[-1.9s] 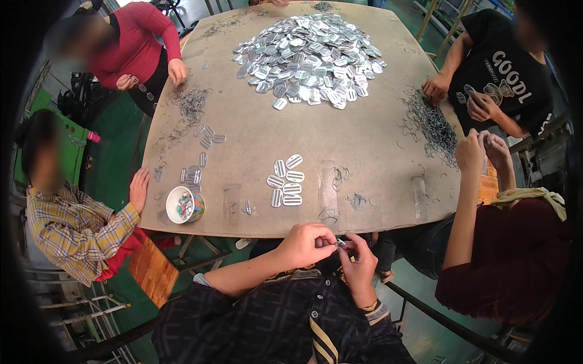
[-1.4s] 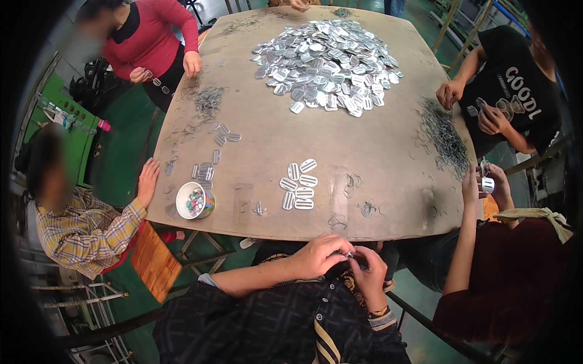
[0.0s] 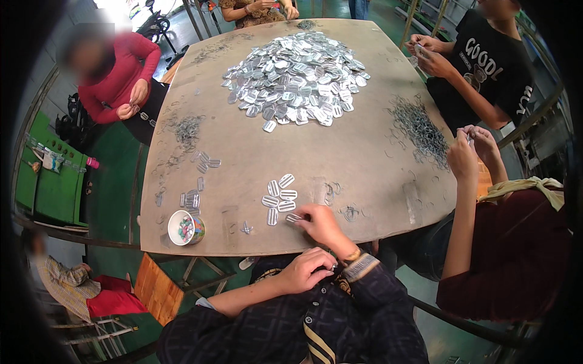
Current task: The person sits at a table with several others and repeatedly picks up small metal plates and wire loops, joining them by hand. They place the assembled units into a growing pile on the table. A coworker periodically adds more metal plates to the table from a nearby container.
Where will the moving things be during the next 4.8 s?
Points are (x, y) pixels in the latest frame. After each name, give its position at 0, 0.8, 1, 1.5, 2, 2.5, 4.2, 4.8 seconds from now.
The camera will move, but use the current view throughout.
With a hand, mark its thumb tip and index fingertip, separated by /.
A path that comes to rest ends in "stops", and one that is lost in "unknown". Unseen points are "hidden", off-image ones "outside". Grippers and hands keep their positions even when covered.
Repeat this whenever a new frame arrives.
chain of linked metal plates: (333, 267) (341, 259) (342, 259) (345, 257) (344, 257) (343, 256) (339, 259) (338, 256)
slotted oval metal plate: (294, 218) (346, 255) (347, 257) (350, 256) (348, 257) (347, 256) (341, 259) (339, 256)
left hand: (330, 274)/(328, 269) (337, 267)/(335, 260) (338, 269)/(338, 262) (338, 219)/(338, 216) (328, 218)/(326, 216) (326, 210)/(325, 208) (319, 210)/(320, 207) (311, 200)/(312, 197)
right hand: (299, 224)/(298, 213) (346, 259)/(347, 254) (347, 261)/(349, 257) (350, 260)/(353, 256) (349, 261)/(351, 258) (347, 261)/(350, 257) (341, 264)/(344, 261) (340, 261)/(343, 258)

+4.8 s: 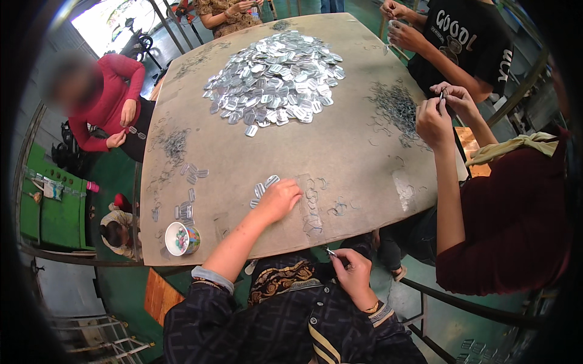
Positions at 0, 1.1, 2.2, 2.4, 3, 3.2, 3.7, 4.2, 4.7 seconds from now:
chain of linked metal plates: (331, 252) (330, 250) (324, 263) (324, 267) (327, 259) (334, 254) (334, 250) (336, 249) (346, 249)
slotted oval metal plate: (274, 208) (274, 208) (274, 208) (274, 208) (303, 215) (335, 227) (339, 239) (343, 245) (350, 248)
small wire loop: hidden (319, 226) hidden hidden hidden hidden (332, 246) hidden hidden
left hand: (300, 199)/(300, 196) (313, 232)/(315, 230) (318, 268)/(321, 262) (317, 272)/(319, 266) (320, 265)/(321, 261) (326, 259)/(328, 254) (330, 257)/(328, 251) (329, 240)/(331, 235) (371, 152)/(371, 152)
right hand: (333, 257)/(336, 254) (331, 255)/(334, 252) (324, 233)/(327, 225) (292, 220)/(291, 210) (303, 217)/(307, 212) (332, 227)/(338, 225) (337, 244)/(342, 241) (341, 250)/(346, 248) (348, 253)/(353, 250)

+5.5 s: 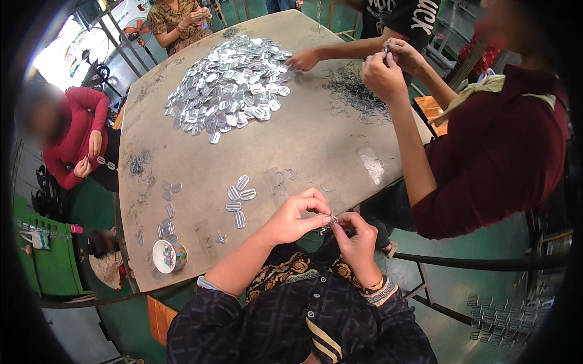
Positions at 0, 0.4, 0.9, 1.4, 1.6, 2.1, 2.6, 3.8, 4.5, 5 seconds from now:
chain of linked metal plates: (327, 227) (324, 224) (375, 212) (466, 258) (499, 286) hidden hidden hidden hidden hidden
slotted oval metal plate: (334, 220) (345, 219) (417, 219) (550, 280) hidden hidden hidden hidden hidden hidden
curved wire hook: (332, 215) (349, 210) (446, 207) hidden hidden hidden hidden hidden hidden hidden
left hand: (328, 222)/(328, 219) (344, 217)/(343, 213) (387, 215)/(397, 198) (340, 241)/(345, 234) (330, 241)/(335, 236) (326, 240)/(330, 236) (328, 248)/(333, 244) (330, 250)/(333, 245) (331, 252)/(334, 245) (322, 255)/(326, 247)
right hand: (333, 222)/(338, 220) (341, 222)/(347, 216) (425, 218)/(429, 214) unknown

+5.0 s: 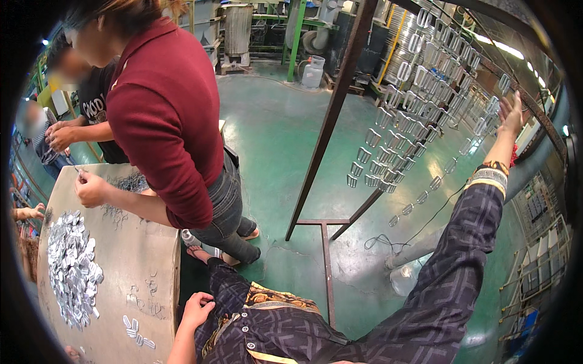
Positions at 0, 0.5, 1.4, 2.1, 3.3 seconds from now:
slotted oval metal plate: (127, 322) (127, 322) (127, 322) (127, 322) (142, 325)
left hand: (213, 306)/(210, 299) (225, 310)/(223, 305) (142, 298)/(142, 298) (161, 329)/(158, 330) (137, 340)/(136, 343)
right hand: (515, 91)/(511, 94) (455, 176)/(455, 161) (173, 273)/(176, 271) (142, 307)/(136, 303) (145, 323)/(137, 318)

